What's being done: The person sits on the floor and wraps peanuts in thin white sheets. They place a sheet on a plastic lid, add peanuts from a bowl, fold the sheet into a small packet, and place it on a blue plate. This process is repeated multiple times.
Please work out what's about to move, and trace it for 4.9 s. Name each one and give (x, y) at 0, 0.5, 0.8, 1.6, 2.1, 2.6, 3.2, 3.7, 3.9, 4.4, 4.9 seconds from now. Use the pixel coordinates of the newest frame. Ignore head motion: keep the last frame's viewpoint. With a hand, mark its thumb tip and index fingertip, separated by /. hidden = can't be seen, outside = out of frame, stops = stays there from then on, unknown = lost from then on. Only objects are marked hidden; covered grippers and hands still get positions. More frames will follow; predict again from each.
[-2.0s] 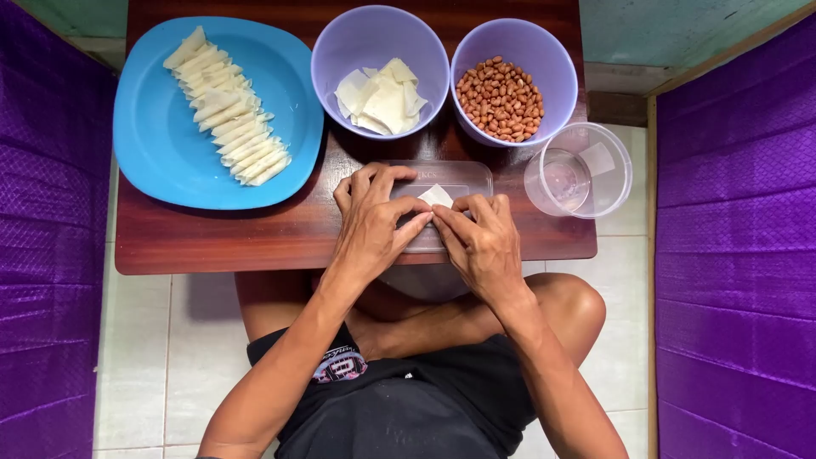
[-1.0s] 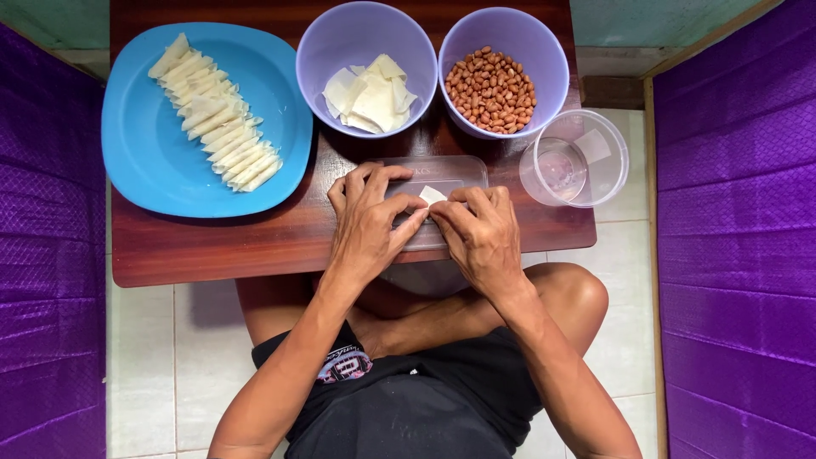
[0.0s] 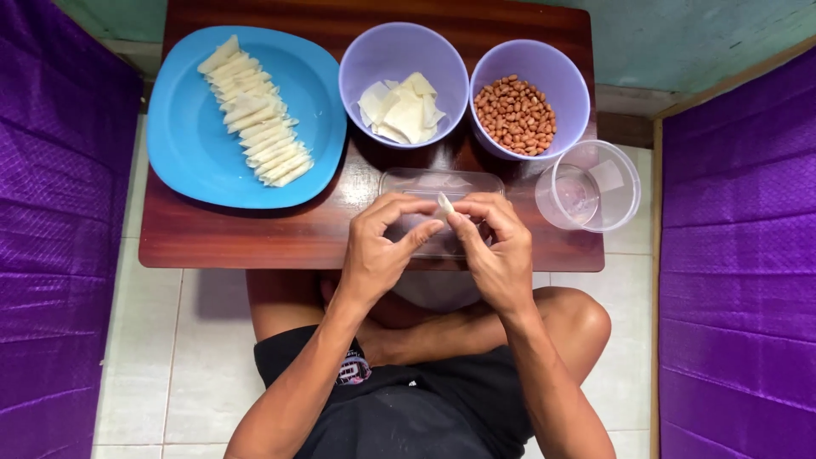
thin white wrapper sheet: (445, 204) (442, 216) (432, 212) (310, 228) (214, 113) (213, 102) (212, 105) (195, 96) (194, 95) (192, 90) (205, 99)
left hand: (443, 225)/(439, 207) (445, 230)/(437, 224) (433, 223)/(424, 220) (322, 243)/(306, 238) (204, 126)/(187, 102) (216, 117)/(214, 116) (209, 114)/(213, 115) (184, 106)/(185, 102) (179, 104)/(180, 99) (179, 106)/(181, 100) (197, 110)/(194, 102)
right hand: (451, 215)/(447, 208) (449, 228)/(435, 228) (445, 230)/(426, 216) (328, 234)/(314, 234) (227, 120)/(232, 119) (230, 88)/(231, 92) (226, 98)/(229, 104) (222, 95)/(221, 97) (223, 95)/(220, 97) (219, 88)/(219, 92) (231, 96)/(235, 103)

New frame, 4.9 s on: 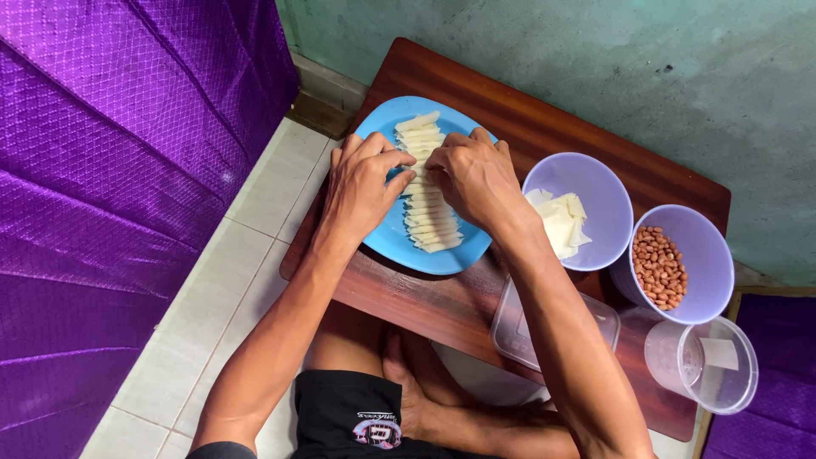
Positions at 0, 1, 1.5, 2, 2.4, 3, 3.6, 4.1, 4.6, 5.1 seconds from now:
thin white wrapper sheet: hidden hidden hidden hidden hidden (607, 332) (581, 342) (584, 345) (587, 344) (584, 354)
left hand: (412, 173)/(411, 165) (416, 170)/(412, 171) (520, 213)/(520, 206) (562, 237)/(566, 219) (571, 222)/(587, 204) (610, 324)/(635, 287) (581, 339)/(574, 324) (585, 341)/(582, 336) (592, 346)/(588, 348) (579, 350)/(587, 321)
right hand: (440, 171)/(438, 177) (438, 170)/(439, 174) (634, 280)/(621, 263) (594, 308)/(592, 297) (602, 307)/(600, 296) (610, 336)/(626, 303) (589, 346)/(609, 322) (609, 347)/(612, 323) (592, 350)/(590, 339) (601, 366)/(585, 354)

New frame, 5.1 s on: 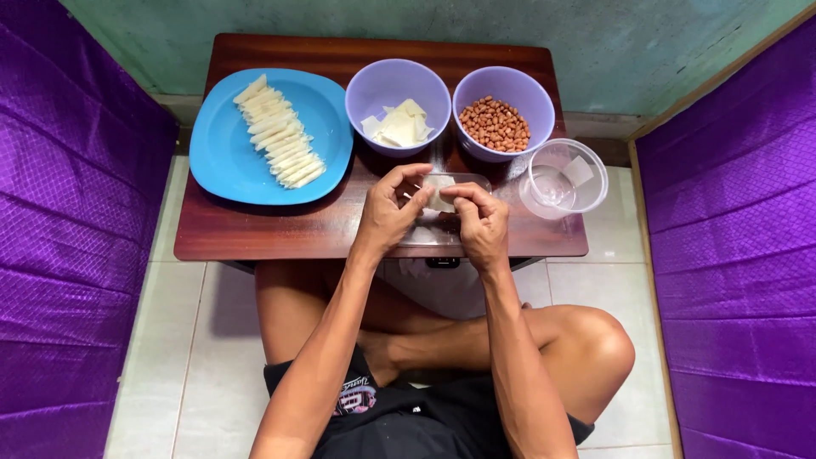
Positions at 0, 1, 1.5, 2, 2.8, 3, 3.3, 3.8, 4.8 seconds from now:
left hand: (432, 191)/(429, 166) (419, 175)/(426, 163) (414, 178)/(423, 168) (407, 131)/(408, 111) (446, 122)/(449, 113) (453, 112)/(457, 106) (468, 84)/(472, 78) stops
right hand: (458, 197)/(440, 193) (469, 203)/(450, 190) (440, 211)/(441, 210) (442, 199)/(442, 198) (497, 153)/(495, 140) (505, 135)/(501, 137) (504, 140)/(501, 139) (487, 128)/(484, 119) (494, 116)/(499, 117)

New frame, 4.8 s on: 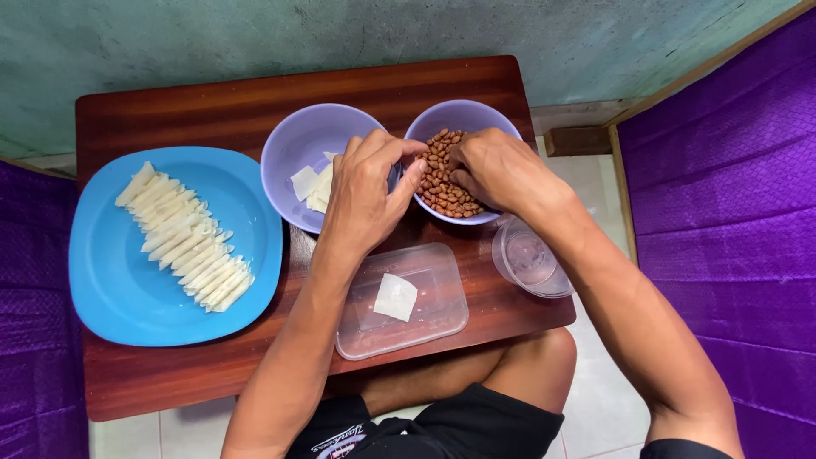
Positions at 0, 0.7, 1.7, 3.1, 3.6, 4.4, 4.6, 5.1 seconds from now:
left hand: (421, 166)/(424, 152) (417, 166)/(419, 153) (414, 167)/(417, 154) (414, 169)/(417, 154) (415, 172)/(416, 158) (389, 315)/(398, 305) (395, 339)/(397, 329) (397, 326)/(398, 323)
right hand: (457, 173)/(465, 170) (478, 158)/(474, 160) (454, 174)/(455, 170) (454, 163)/(466, 161) (439, 170)/(450, 162) (434, 318)/(430, 315) (412, 337)/(409, 330) (406, 331)/(403, 329)

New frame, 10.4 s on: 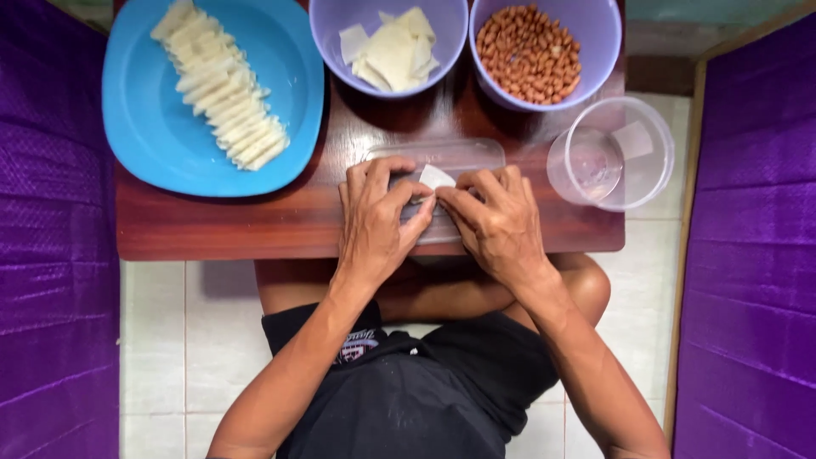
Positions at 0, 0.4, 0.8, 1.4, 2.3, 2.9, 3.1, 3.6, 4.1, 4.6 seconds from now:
thin white wrapper sheet: (436, 181) (432, 181) (429, 178) (425, 181) (426, 171) (426, 172) (441, 180) (454, 194) (465, 203) (470, 210)
left hand: (434, 200)/(426, 198) (430, 193)/(424, 186) (415, 181)/(415, 176) (415, 181)/(414, 177) (410, 179)/(413, 173) (417, 187)/(417, 170) (447, 199)/(440, 182) (462, 208)/(457, 201) (475, 217)/(460, 201) (482, 229)/(472, 210)
right hand: (444, 196)/(443, 196) (444, 193)/(441, 193) (438, 187)/(433, 182) (435, 188)/(436, 184) (439, 185)/(426, 177) (440, 178)/(427, 170) (447, 188)/(434, 175) (459, 205)/(453, 188) (476, 213)/(462, 211) (488, 226)/(458, 218)

